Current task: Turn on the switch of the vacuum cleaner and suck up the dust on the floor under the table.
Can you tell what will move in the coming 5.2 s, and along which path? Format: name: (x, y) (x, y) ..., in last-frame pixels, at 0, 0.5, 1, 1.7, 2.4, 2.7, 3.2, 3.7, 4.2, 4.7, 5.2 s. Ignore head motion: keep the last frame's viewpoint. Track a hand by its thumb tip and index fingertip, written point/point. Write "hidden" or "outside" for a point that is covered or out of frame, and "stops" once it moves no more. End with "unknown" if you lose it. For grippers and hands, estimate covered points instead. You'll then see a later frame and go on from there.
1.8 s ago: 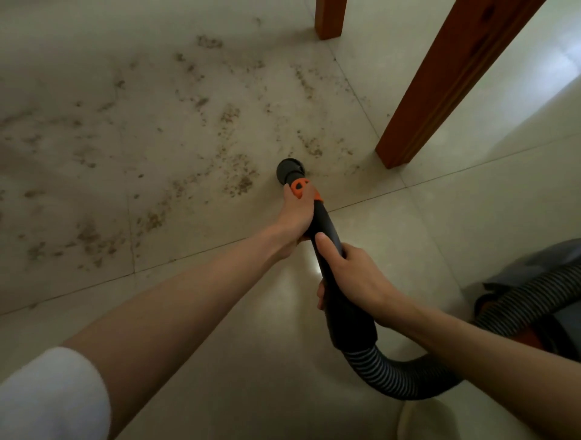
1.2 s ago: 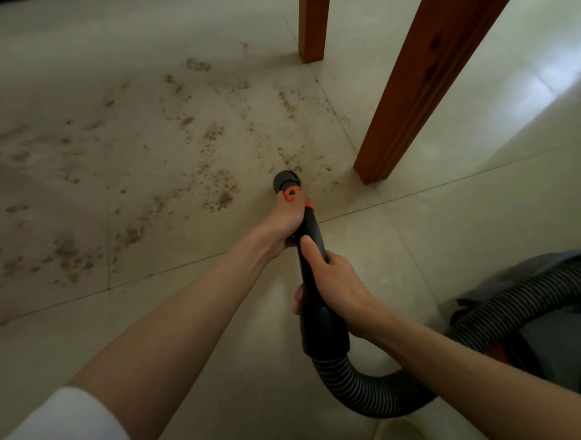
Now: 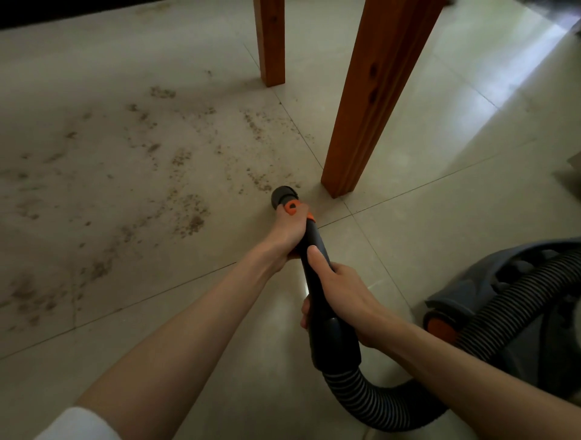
black vacuum hose handle with round brush nozzle: (320, 277) (299, 295) (319, 291) (311, 300) (241, 307) (248, 291) (242, 276) (262, 264) (282, 257) (306, 254) (307, 241)
left hand: (305, 207)/(295, 209) (271, 229)/(259, 232) (297, 221)/(285, 223) (284, 231)/(273, 233) (192, 254)/(189, 254) (208, 236)/(206, 237) (203, 225)/(200, 227) (239, 207)/(240, 208) (268, 198)/(269, 202) (298, 190)/(299, 197) (302, 178)/(302, 187)
right hand: (305, 248)/(302, 279) (275, 271)/(276, 299) (298, 269)/(298, 300) (285, 282)/(289, 313) (206, 301)/(227, 323) (216, 281)/(235, 305) (212, 264)/(229, 289) (235, 244)/(243, 270) (262, 233)/(265, 263) (292, 228)/(290, 254) (295, 214)/(291, 242)

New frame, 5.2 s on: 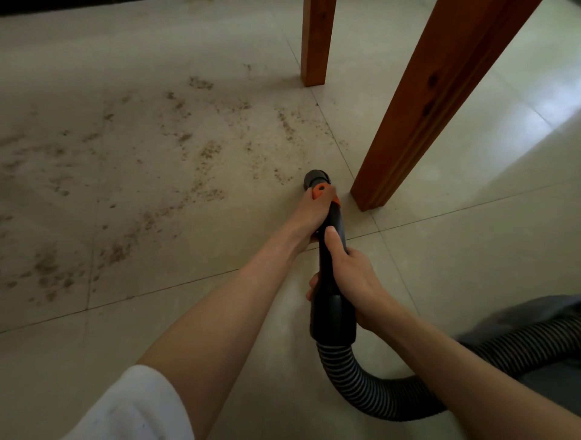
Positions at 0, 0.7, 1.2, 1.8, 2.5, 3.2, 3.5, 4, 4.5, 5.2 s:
black vacuum hose handle with round brush nozzle: (331, 257) (368, 238) (345, 234) (357, 232) (329, 215) (262, 253) (275, 247) (267, 258) (281, 245) (255, 258)
left hand: (333, 189)/(332, 197) (378, 200)/(374, 191) (350, 196)/(328, 185) (358, 203)/(325, 187) (323, 179)/(292, 176) (252, 212)/(253, 222) (258, 198)/(267, 216) (245, 203)/(253, 222) (263, 193)/(272, 212) (235, 210)/(241, 226)
right hand: (323, 228)/(314, 258) (373, 210)/(339, 229) (338, 215)/(325, 236) (354, 214)/(336, 238) (317, 197)/(310, 220) (246, 245)/(251, 260) (257, 228)/(261, 250) (245, 236)/(253, 266) (262, 227)/(272, 252) (234, 239)/(245, 269)

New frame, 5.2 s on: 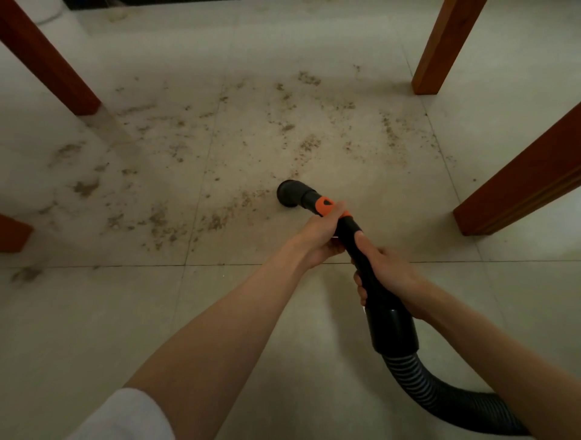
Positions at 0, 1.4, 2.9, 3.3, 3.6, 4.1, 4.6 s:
black vacuum hose handle with round brush nozzle: (360, 257) (332, 267) (342, 302) (280, 299) (256, 305) (259, 287) (294, 227)
left hand: (346, 205)/(349, 222) (303, 211)/(315, 227) (298, 252)/(309, 265) (243, 250)/(252, 266) (220, 251)/(234, 268) (222, 237)/(238, 254) (280, 186)/(287, 197)
right hand: (348, 234)/(351, 265) (310, 239)/(319, 273) (310, 281)/(333, 314) (245, 276)/(266, 308) (220, 278)/(238, 311) (231, 301)/(257, 314) (270, 235)/(277, 257)

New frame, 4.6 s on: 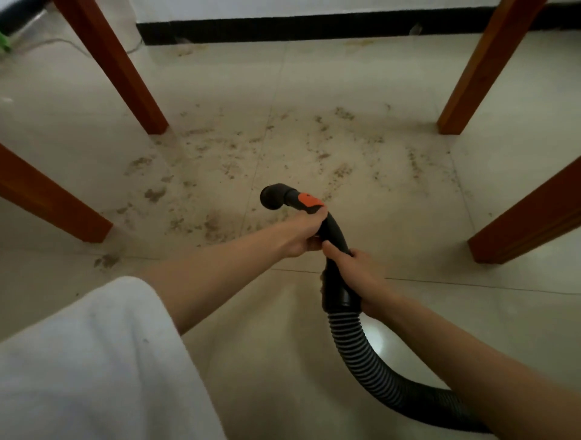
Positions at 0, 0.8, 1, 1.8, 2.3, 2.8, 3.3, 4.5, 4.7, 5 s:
black vacuum hose handle with round brush nozzle: (335, 240) (331, 267) (334, 268) (337, 268) (336, 277) (325, 273) (312, 264) (308, 272) (307, 269) (308, 293)
left hand: (326, 208)/(329, 217) (341, 249)/(332, 230) (341, 247)/(328, 227) (336, 257)/(341, 271) (338, 265)/(346, 284) (325, 264)/(334, 293) (310, 253)/(320, 276) (303, 262)/(318, 285) (302, 261)/(317, 285) (304, 284)/(320, 308)
right hand: (318, 245)/(320, 262) (326, 269)/(309, 287) (362, 243)/(352, 262) (323, 226)/(323, 238) (319, 233)/(320, 246) (308, 232)/(307, 245) (292, 224)/(294, 237) (284, 232)/(287, 245) (283, 231)/(287, 243) (277, 251)/(281, 264)

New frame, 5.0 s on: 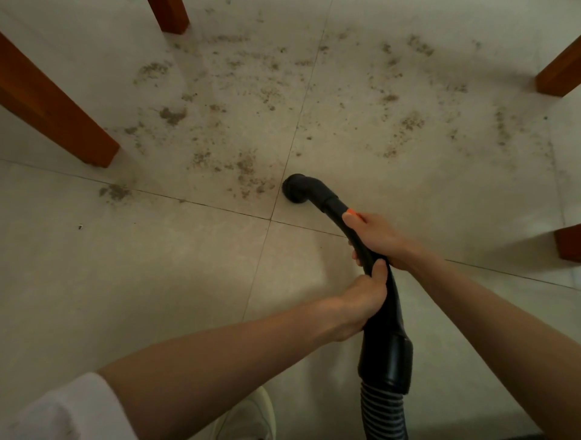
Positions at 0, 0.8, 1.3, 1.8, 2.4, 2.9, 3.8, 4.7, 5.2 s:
black vacuum hose handle with round brush nozzle: (378, 272) (357, 224) (356, 266) (337, 236) (323, 213) (338, 255) (320, 229) (308, 232) (318, 264)
left hand: (379, 263)/(387, 291) (358, 212)/(374, 242) (355, 251)/(374, 287) (336, 223)/(353, 250) (323, 198)/(339, 226) (337, 239)/(349, 265) (316, 211)/(333, 236) (305, 216)/(321, 241) (312, 244)/(332, 267)
right hand: (343, 214)/(342, 230) (330, 173)/(332, 188) (318, 209)/(323, 223) (299, 187)/(305, 202) (291, 166)/(298, 179) (299, 202)/(304, 214) (277, 182)/(285, 189) (265, 189)/(272, 197) (266, 218)/(271, 220)

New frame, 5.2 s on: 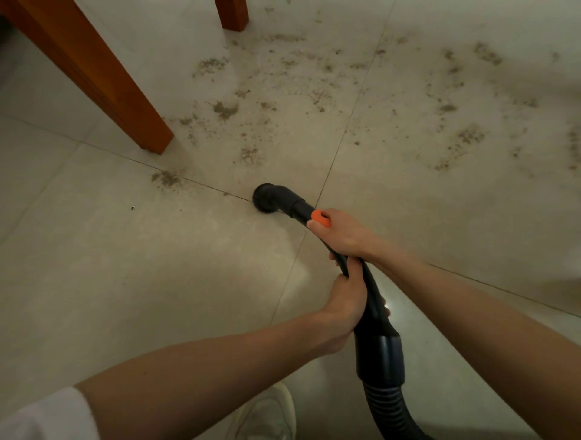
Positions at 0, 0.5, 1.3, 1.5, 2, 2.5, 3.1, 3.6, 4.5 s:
black vacuum hose handle with round brush nozzle: (359, 274) (333, 262) (326, 248) (289, 249) (205, 270) (190, 254) (243, 274) (223, 254) (201, 234)
left hand: (355, 253)/(374, 279) (333, 247)/(346, 264) (302, 206)/(317, 218) (246, 199)/(262, 214) (148, 234)/(174, 242) (143, 213)/(169, 222) (205, 229)/(227, 243) (179, 211)/(201, 226) (155, 193)/(179, 211)
right hand: (309, 221)/(313, 223) (320, 214)/(317, 230) (323, 259)/(326, 269) (290, 265)/(301, 266) (197, 285)/(216, 281) (178, 269)/(200, 264) (231, 280)/(249, 290) (205, 260)/(231, 266) (173, 236)/(205, 244)

